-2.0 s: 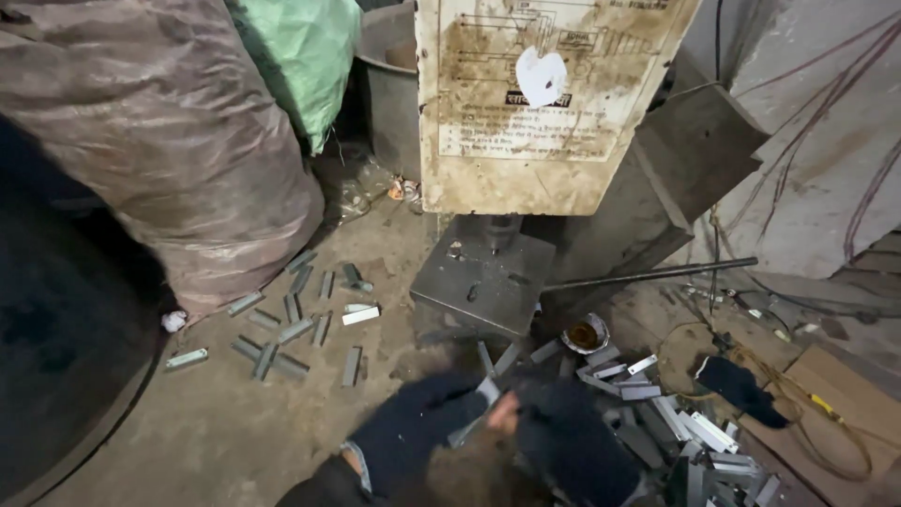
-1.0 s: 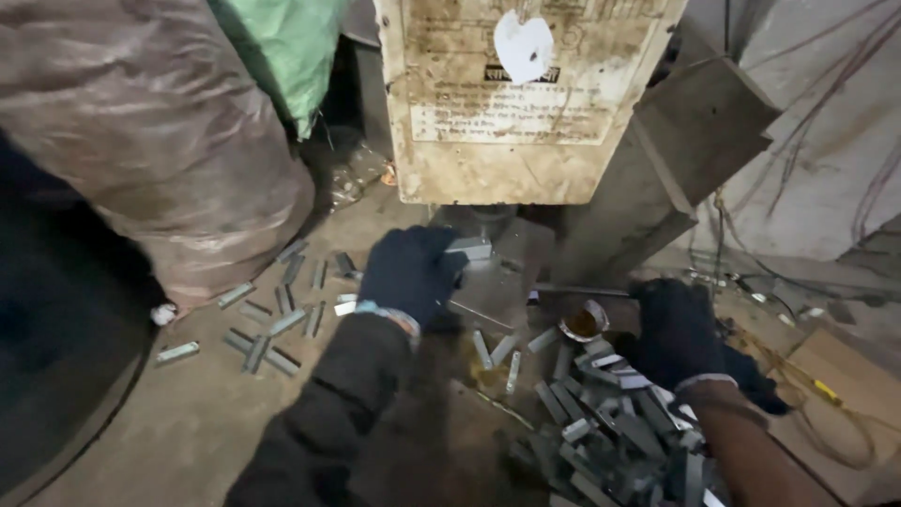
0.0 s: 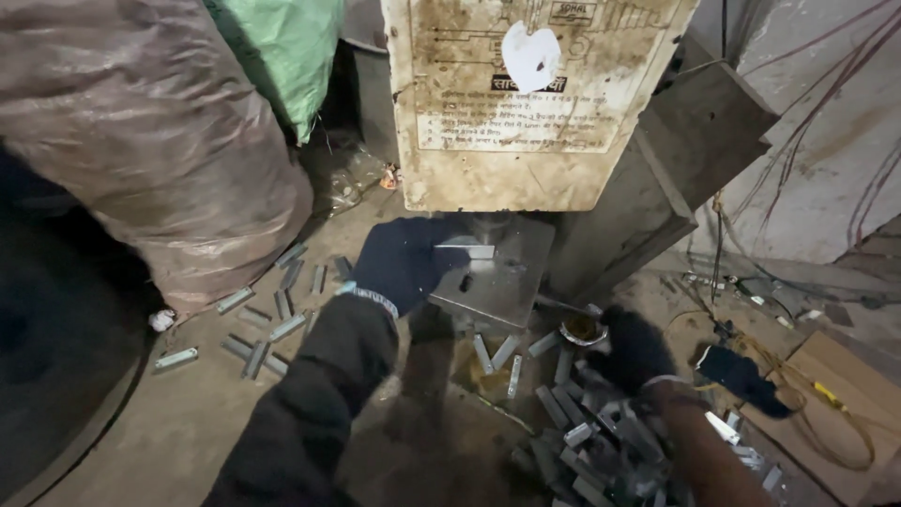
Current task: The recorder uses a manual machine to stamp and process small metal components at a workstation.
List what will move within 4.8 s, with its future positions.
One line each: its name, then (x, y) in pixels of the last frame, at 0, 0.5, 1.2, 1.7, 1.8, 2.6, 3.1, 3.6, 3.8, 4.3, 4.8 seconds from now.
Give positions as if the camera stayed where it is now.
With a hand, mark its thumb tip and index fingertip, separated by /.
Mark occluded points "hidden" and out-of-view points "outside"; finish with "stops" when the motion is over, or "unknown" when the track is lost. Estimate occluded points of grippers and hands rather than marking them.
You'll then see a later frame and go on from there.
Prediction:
long metal machine lever: (584, 313) (644, 281) (648, 280) (644, 284) (640, 291) (604, 309) (581, 317) (644, 274) (645, 274) stops
small metal channel piece: (467, 249) (459, 263) (467, 284) (482, 274) (479, 270) (464, 251) (464, 248) (458, 254) stops
left hand: (461, 260)/(459, 228) (463, 277)/(451, 240) (461, 268)/(444, 264) (483, 300)/(468, 289) (482, 296)/(466, 288) (444, 251)/(446, 223) (444, 247)/(451, 221) (446, 256)/(443, 240) (452, 256)/(442, 245) (453, 258)/(437, 245) (455, 266)/(433, 251)
right hand: (589, 358)/(605, 319) (659, 314)/(667, 274) (653, 315)/(668, 274) (647, 322)/(659, 279) (642, 330)/(655, 290) (598, 356)/(617, 314) (588, 359)/(606, 316) (659, 298)/(666, 268) stops

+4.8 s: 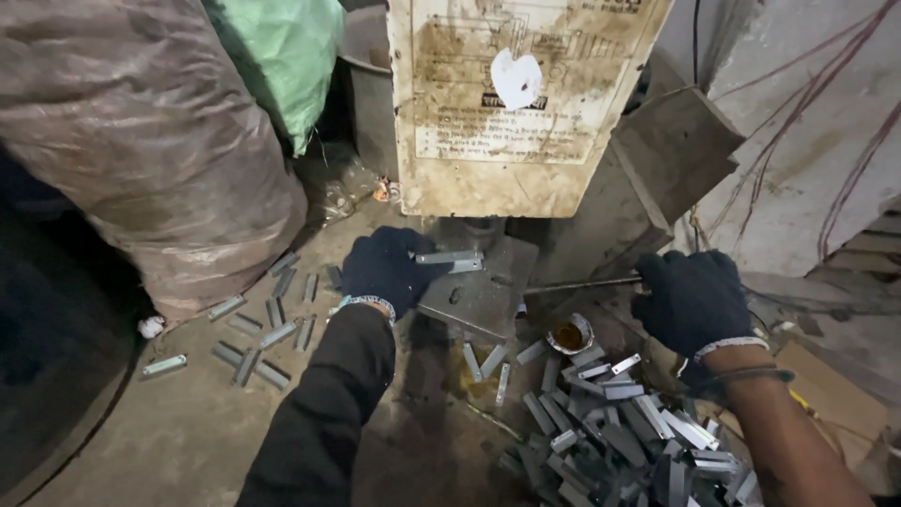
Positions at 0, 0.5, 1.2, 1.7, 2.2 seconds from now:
long metal machine lever: (628, 280) (628, 280) (625, 283) (609, 306) (591, 312)
small metal channel piece: (450, 261) (344, 273) (464, 279) (469, 269) (456, 254)
left hand: (447, 268)/(426, 255) (324, 271)/(321, 261) (461, 284)/(450, 273) (473, 292)/(452, 276) (446, 254)/(442, 228)
right hand: (637, 306)/(643, 277) (635, 308)/(643, 280) (631, 310)/(641, 280) (613, 333)/(623, 306) (593, 342)/(606, 311)

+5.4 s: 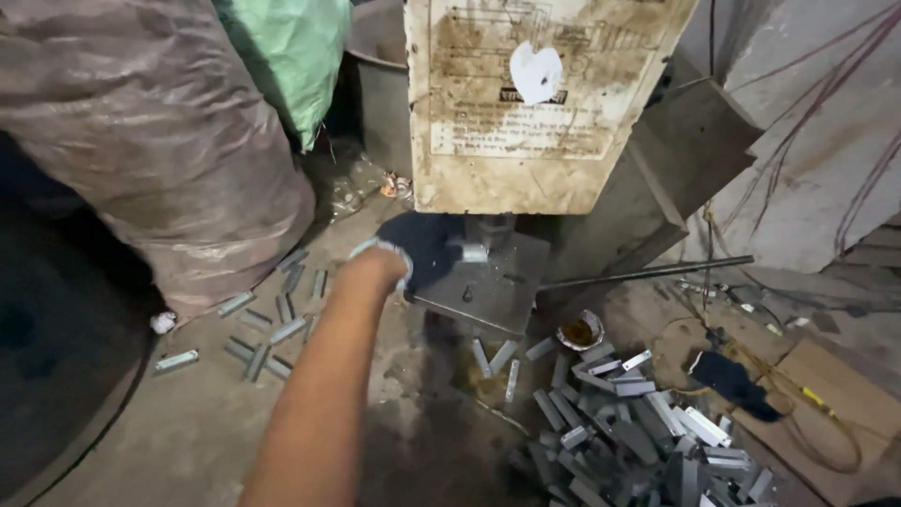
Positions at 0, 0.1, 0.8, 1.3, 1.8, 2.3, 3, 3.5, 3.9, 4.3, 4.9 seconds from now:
long metal machine lever: (648, 273) (648, 273) (622, 280) (608, 306) (604, 308) (578, 316) (586, 309) (620, 276) (595, 304) (566, 316) (614, 296)
left hand: (459, 258)/(461, 238) (453, 263)/(456, 240) (452, 276)/(455, 241) (460, 278)/(460, 252) (462, 270)/(458, 251) (463, 267)/(459, 246) (455, 276)/(460, 248) (455, 276)/(460, 248) (457, 274)/(460, 246) (450, 262)/(468, 235) (456, 267)/(467, 241)

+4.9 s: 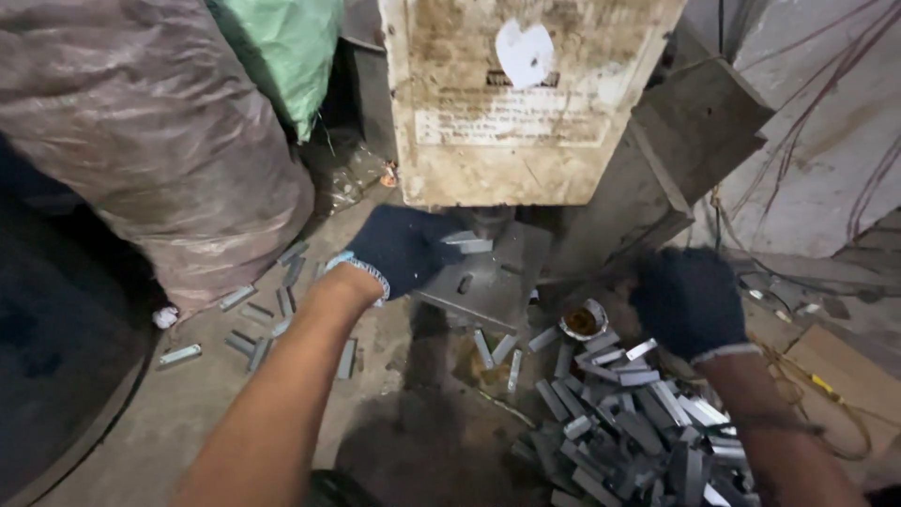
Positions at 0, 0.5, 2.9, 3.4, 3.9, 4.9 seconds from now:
long metal machine lever: (619, 280) (627, 271) (641, 258) stops
small metal channel piece: (466, 244) (467, 250) (315, 280) stops
small metal channel piece: hidden hidden hidden hidden (414, 323) (461, 258)
left hand: (451, 255)/(463, 228) (450, 255)/(459, 235) (452, 422)/(436, 409) (524, 492)/(519, 480) (418, 342)/(410, 324) (451, 270)/(444, 250)

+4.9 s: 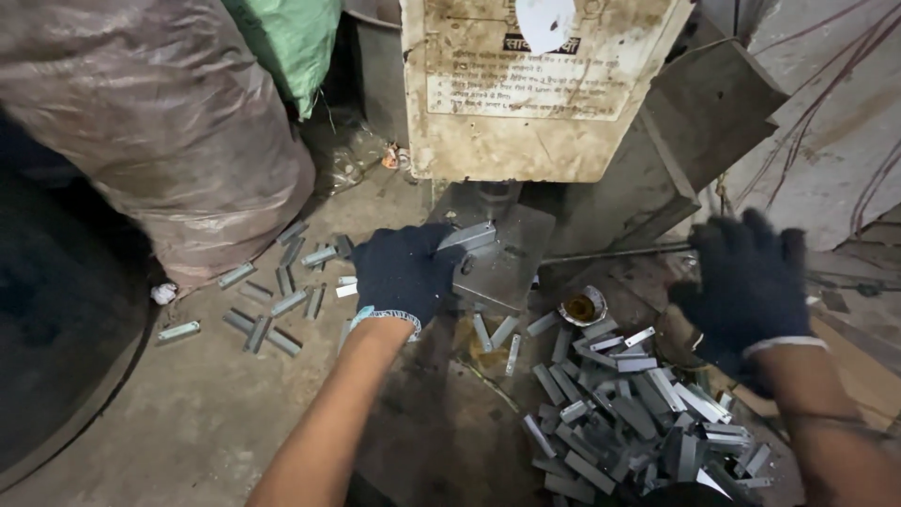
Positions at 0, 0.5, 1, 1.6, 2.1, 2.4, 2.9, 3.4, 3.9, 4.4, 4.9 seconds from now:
long metal machine lever: (645, 249) (622, 290) (596, 294) (651, 249) (652, 252) (651, 251) (653, 254) (648, 255) (602, 289) (648, 255) (644, 263)
left hand: (457, 248)/(449, 228) (452, 226)/(449, 199) (446, 225)/(455, 196) (461, 251)/(454, 227) (481, 250)/(466, 244) (451, 234)/(445, 208) (491, 256)/(474, 250) (458, 242)/(444, 216) (461, 244)/(445, 218) (462, 245)/(446, 223) (475, 255)/(466, 229)
right hand: (663, 282)/(689, 234) (616, 329)/(648, 299) (611, 337)/(630, 302) (680, 273)/(704, 251) (682, 281)/(705, 254) (678, 282)/(701, 251) (676, 285)/(701, 257) (676, 287)/(699, 257) (624, 311)/(627, 299) (669, 274)/(680, 257) (655, 290)/(665, 260)

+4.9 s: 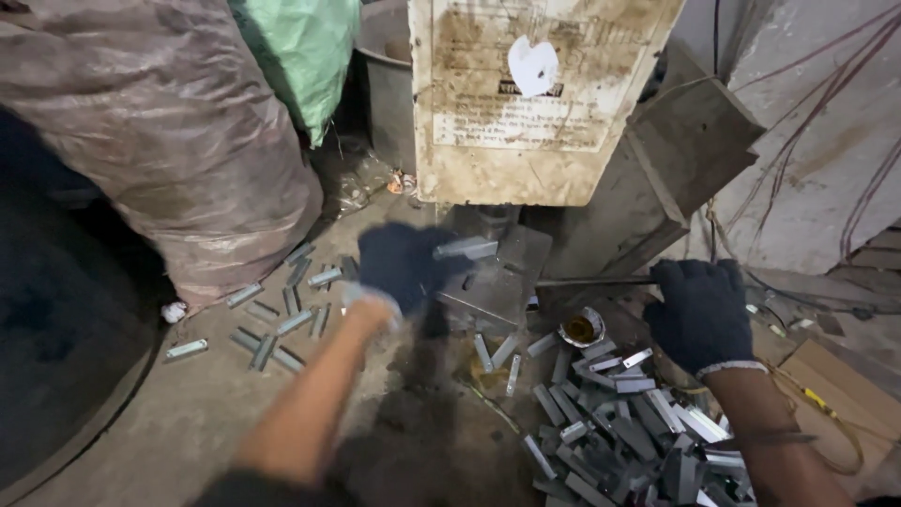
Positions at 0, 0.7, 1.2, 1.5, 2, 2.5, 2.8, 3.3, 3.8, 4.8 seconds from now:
long metal machine lever: (638, 280) (641, 284) (642, 284) (644, 278) (637, 266) (630, 276) (613, 295) (591, 305) (577, 309) (624, 275)
small metal channel piece: (466, 249) (469, 253) (472, 255) (467, 253) (474, 262) (484, 259) (485, 253) (473, 243) (471, 238) (498, 262)
left hand: (477, 268)/(469, 245) (473, 265)/(464, 240) (467, 266)/(457, 247) (470, 267)/(458, 246) (468, 272)/(464, 263) (476, 277)/(467, 264) (470, 267)/(465, 253) (450, 242)/(460, 218) (451, 239)/(465, 220) (507, 278)/(490, 279)
right hand: (647, 304)/(655, 276) (648, 306)/(656, 278) (651, 307)/(657, 280) (651, 310)/(657, 278) (652, 289)/(650, 267) (634, 310)/(638, 279) (612, 331)/(621, 298) (589, 346)/(602, 318) (576, 351)/(593, 318) (627, 298)/(631, 277)

